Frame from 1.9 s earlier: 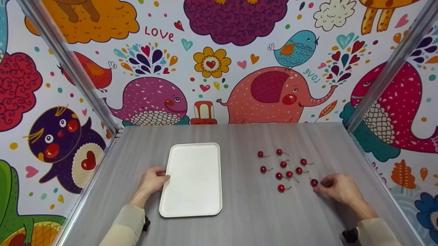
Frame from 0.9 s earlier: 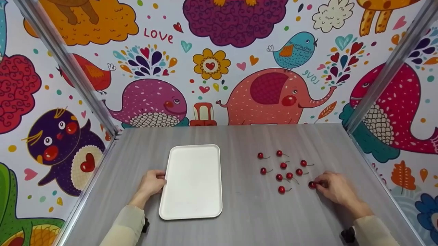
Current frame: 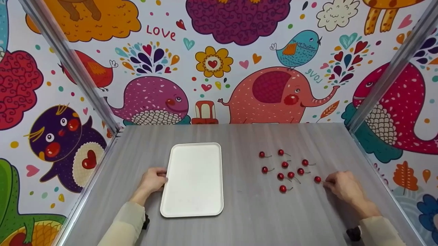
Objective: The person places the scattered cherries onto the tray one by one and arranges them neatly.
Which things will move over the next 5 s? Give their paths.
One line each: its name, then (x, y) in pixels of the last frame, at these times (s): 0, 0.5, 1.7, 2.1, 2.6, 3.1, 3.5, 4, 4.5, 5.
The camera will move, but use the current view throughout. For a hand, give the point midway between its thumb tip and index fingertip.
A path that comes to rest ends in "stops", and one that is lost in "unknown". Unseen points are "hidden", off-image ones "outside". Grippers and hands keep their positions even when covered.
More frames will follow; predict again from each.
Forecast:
red cherry with stem: (318, 180) (312, 174) (263, 149) (247, 145) (229, 143) (211, 141) (197, 145) (188, 153) (185, 153) (183, 152)
right hand: (323, 187) (320, 180) (271, 153) (253, 148) (235, 146) (217, 145) (204, 149) (196, 156) (192, 156) (189, 156)

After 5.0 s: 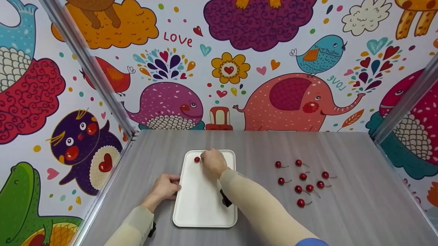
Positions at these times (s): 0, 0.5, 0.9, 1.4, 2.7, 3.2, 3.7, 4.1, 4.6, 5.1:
right hand: (203, 163) (203, 165) (203, 163) (209, 161) (296, 168) (327, 171) (338, 178) (335, 181) stops

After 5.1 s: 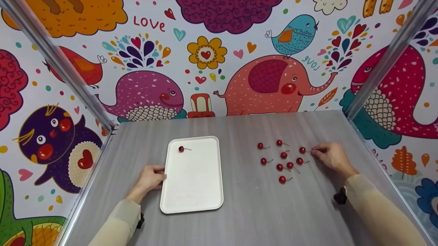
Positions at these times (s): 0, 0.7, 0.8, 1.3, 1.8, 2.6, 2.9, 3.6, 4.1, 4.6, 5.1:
red cherry with stem: (302, 150) (299, 143) (297, 143) (286, 141) (274, 139) (244, 137) (233, 139) (217, 141) (205, 144) (199, 146) (199, 146)
right hand: (311, 154) (308, 147) (306, 146) (294, 144) (283, 143) (253, 140) (242, 140) (224, 143) (212, 145) (206, 147) (206, 148)

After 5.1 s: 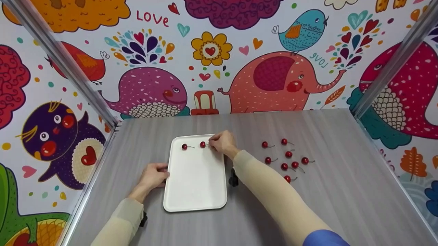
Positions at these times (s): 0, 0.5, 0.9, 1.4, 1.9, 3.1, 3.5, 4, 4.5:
right hand: (209, 146) (209, 146) (209, 147) (211, 146) (214, 143) (251, 144) (271, 144) (294, 148) (309, 157)

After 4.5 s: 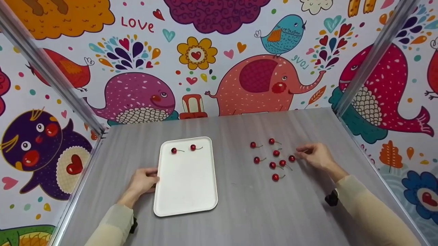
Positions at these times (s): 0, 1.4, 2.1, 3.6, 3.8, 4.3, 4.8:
red cherry with stem: (292, 158) (291, 158) (293, 160) (264, 147) (259, 147) (240, 148) (223, 149)
right hand: (296, 155) (295, 162) (300, 163) (273, 153) (267, 152) (248, 153) (231, 153)

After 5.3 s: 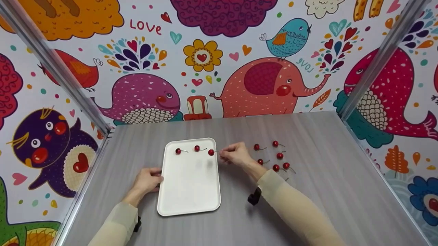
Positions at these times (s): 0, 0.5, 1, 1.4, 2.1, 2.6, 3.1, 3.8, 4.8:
red cherry with stem: (211, 152) (198, 156) (188, 160) (182, 161) (176, 162) stops
right hand: (219, 157) (206, 160) (194, 165) (188, 165) (185, 167) (185, 166) (186, 165) (194, 161) (244, 158)

